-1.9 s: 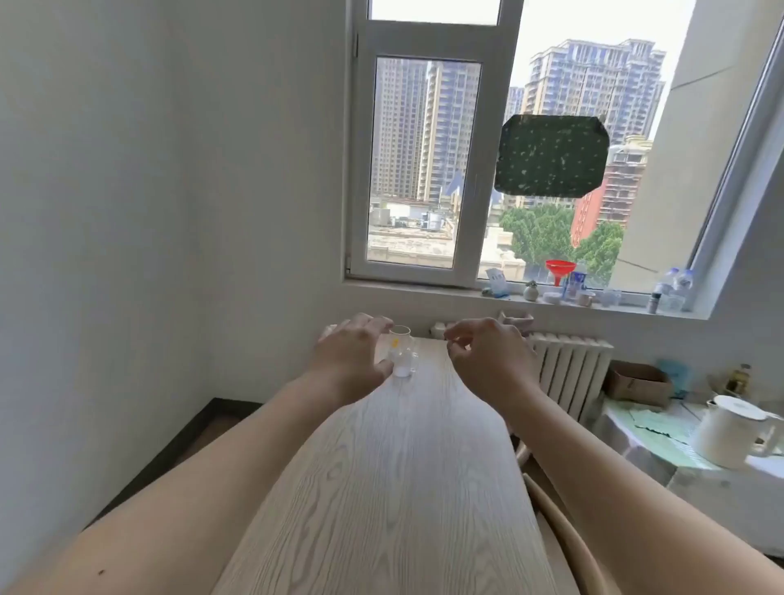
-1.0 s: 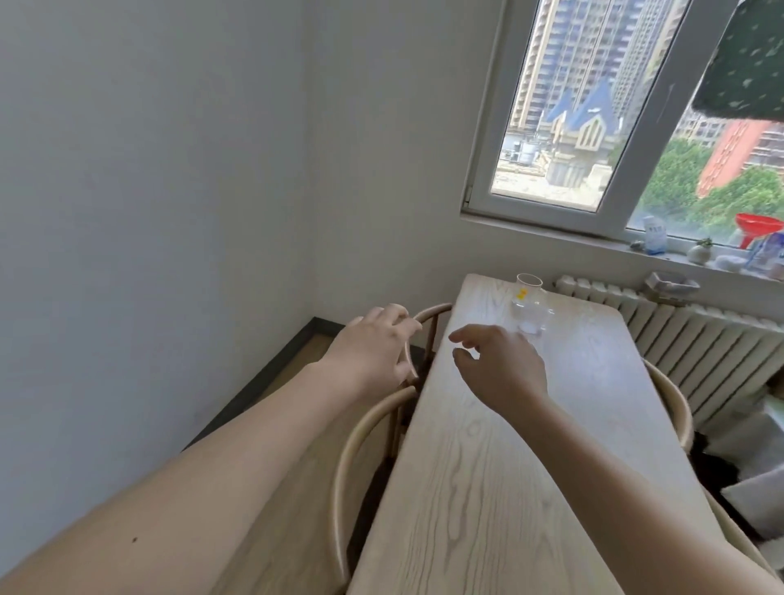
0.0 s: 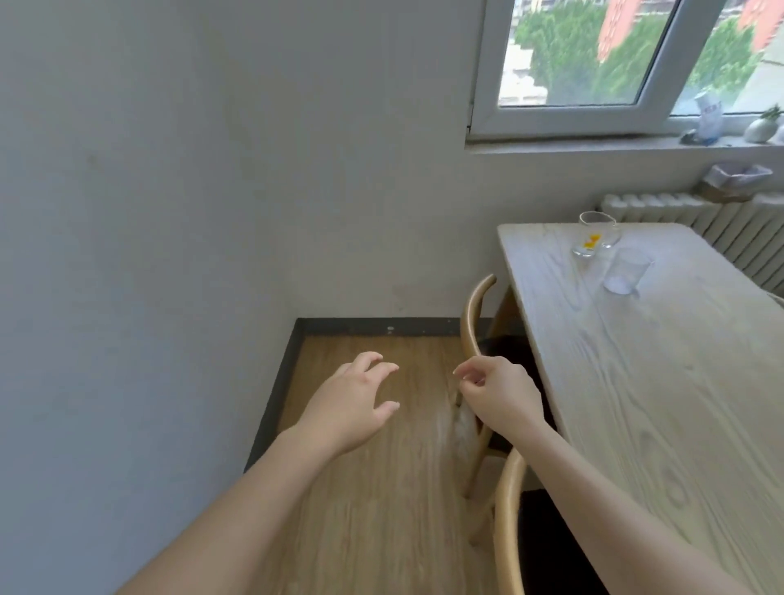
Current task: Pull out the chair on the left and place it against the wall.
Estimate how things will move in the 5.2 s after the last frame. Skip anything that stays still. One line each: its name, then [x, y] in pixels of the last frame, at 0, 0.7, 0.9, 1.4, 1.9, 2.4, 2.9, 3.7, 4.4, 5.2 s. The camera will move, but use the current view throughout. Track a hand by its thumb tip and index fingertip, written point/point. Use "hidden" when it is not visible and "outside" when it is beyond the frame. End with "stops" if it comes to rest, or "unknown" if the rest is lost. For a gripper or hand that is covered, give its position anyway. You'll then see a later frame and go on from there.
wooden chair with dark brown seat: [505, 351] [505, 351] [505, 351] [495, 339] [495, 349] [475, 334] [394, 308] [325, 313] [312, 326] [311, 323]
left hand: [399, 396]/[397, 358] [445, 285]/[445, 270] [463, 289]/[454, 276] [481, 335]/[469, 341] [480, 338]/[472, 339] [454, 307]/[450, 311] [368, 279]/[362, 278] [277, 267]/[275, 272] [249, 278]/[245, 280] [303, 256]/[311, 250]
right hand: [463, 375]/[452, 368] [488, 315]/[487, 308] [489, 315]/[487, 309] [503, 334]/[499, 330] [503, 342]/[499, 338] [472, 319]/[467, 317] [390, 281]/[384, 282] [313, 267]/[308, 270] [293, 267]/[288, 270] [325, 265]/[320, 266]

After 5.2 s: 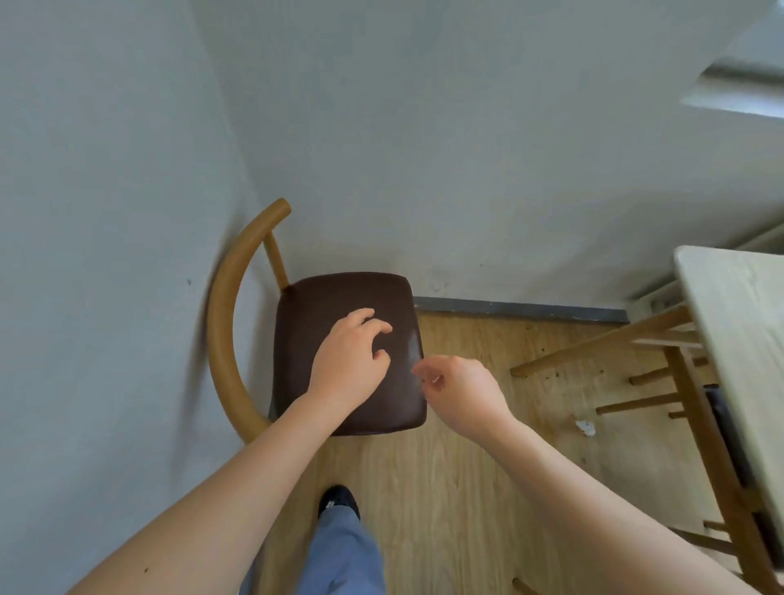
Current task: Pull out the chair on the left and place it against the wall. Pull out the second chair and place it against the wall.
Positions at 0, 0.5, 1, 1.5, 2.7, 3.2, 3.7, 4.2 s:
left hand: [380, 345]/[390, 322] [635, 585]/[638, 538] outside outside outside outside outside outside
right hand: [432, 377]/[413, 365] outside outside outside outside outside outside outside

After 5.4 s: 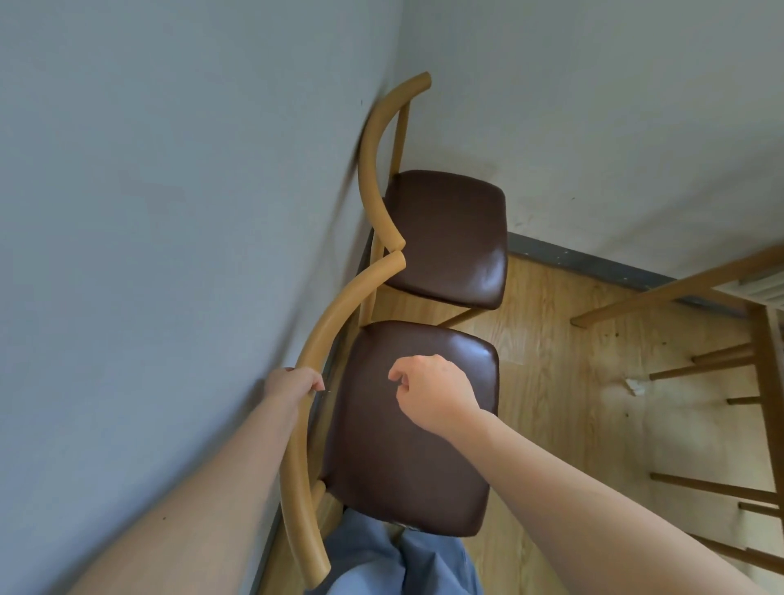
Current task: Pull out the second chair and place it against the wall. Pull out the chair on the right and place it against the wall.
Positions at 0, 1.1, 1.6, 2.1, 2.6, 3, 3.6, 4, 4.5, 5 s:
left hand: [320, 395]/[306, 388] [413, 379]/[423, 351] [708, 554]/[724, 516] outside unknown
right hand: [407, 380]/[389, 367] [469, 414]/[448, 395] outside/[718, 581] outside unknown

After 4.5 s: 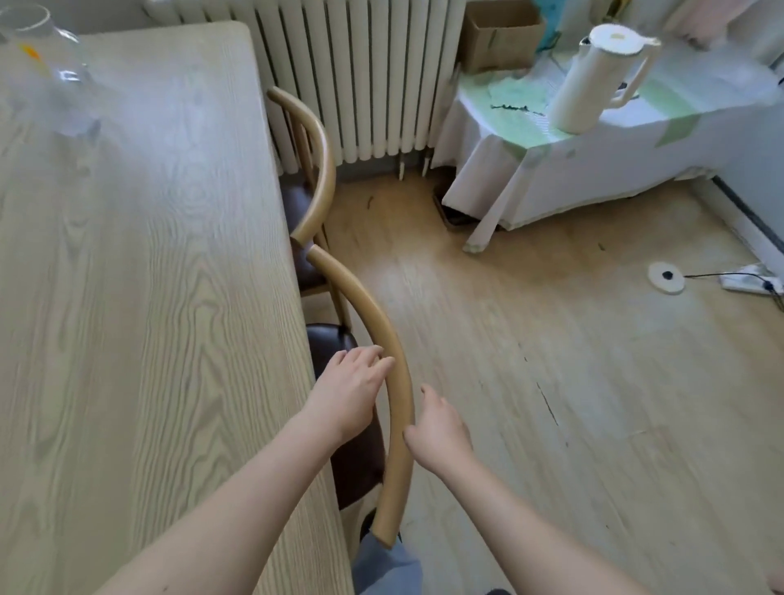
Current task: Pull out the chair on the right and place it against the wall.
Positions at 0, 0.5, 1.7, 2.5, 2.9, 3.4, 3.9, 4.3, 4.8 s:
wooden chair with dark brown seat: [355, 429] [360, 422] [673, 517] outside outside outside hidden hidden outside
left hand: [365, 382]/[393, 348] [356, 369]/[388, 337] [564, 404]/[593, 345] outside outside outside unknown
right hand: [409, 424]/[424, 380] [385, 419]/[401, 402] [703, 494]/[666, 443] outside outside outside unknown

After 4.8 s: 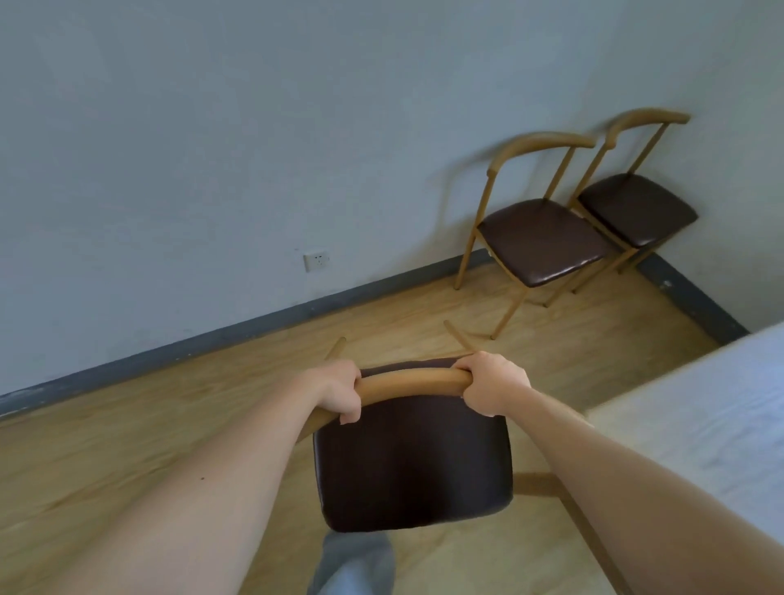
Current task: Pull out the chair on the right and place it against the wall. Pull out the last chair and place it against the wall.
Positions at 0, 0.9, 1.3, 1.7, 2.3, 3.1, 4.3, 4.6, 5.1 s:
wooden chair with dark brown seat: [412, 451] [443, 298] [437, 266] [424, 248] [413, 247] [414, 246] [427, 243] stops
left hand: [351, 422]/[359, 402] [411, 246]/[410, 244] [403, 208]/[401, 212] [381, 198]/[380, 196] [373, 195]/[371, 193] [388, 184]/[384, 178] [547, 210]/[571, 206] [610, 325]/[656, 324] outside
right hand: [471, 391]/[442, 380] [481, 223]/[461, 229] [468, 188]/[458, 192] [440, 174]/[433, 170] [434, 174]/[433, 171] [427, 178]/[426, 175] [571, 246]/[575, 242] [642, 383]/[653, 374] outside

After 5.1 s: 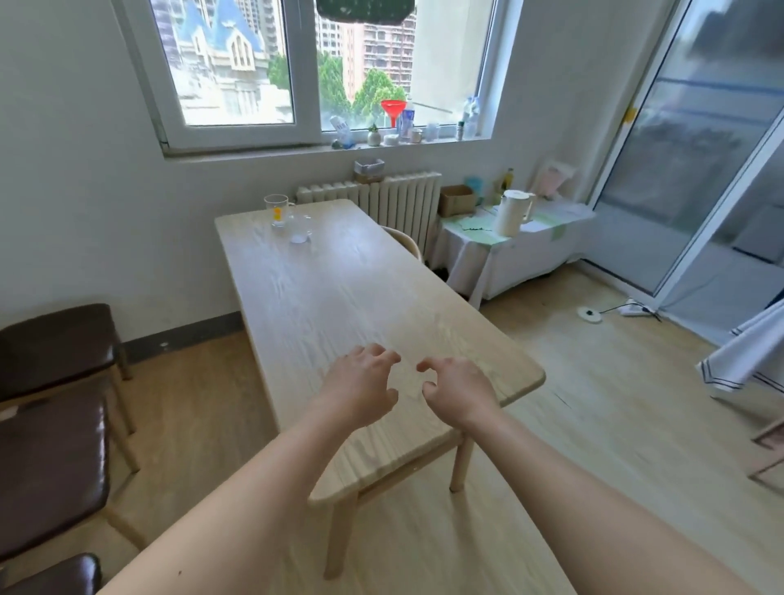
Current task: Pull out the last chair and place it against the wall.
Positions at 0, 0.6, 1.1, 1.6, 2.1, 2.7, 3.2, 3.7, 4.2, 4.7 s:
wooden chair with dark brown seat: [404, 242] [404, 242] [404, 242] [404, 242] [404, 242] [404, 242] [405, 231] [423, 234] [457, 225] [501, 220]
left hand: [398, 383]/[400, 348] [505, 316]/[504, 293] [564, 275]/[557, 263] [528, 234]/[521, 227] [474, 230]/[466, 223] [423, 230]/[414, 224] [412, 236]/[406, 228] [418, 233]/[415, 225] [439, 222]/[438, 212] [470, 230]/[469, 218]
right hand: [426, 375]/[416, 359] [539, 307]/[526, 296] [601, 269]/[587, 268] [554, 225]/[543, 228] [493, 223]/[484, 226] [435, 233]/[427, 236] [414, 254]/[412, 258] [434, 253]/[433, 254] [466, 238]/[462, 239] [507, 230]/[494, 231]

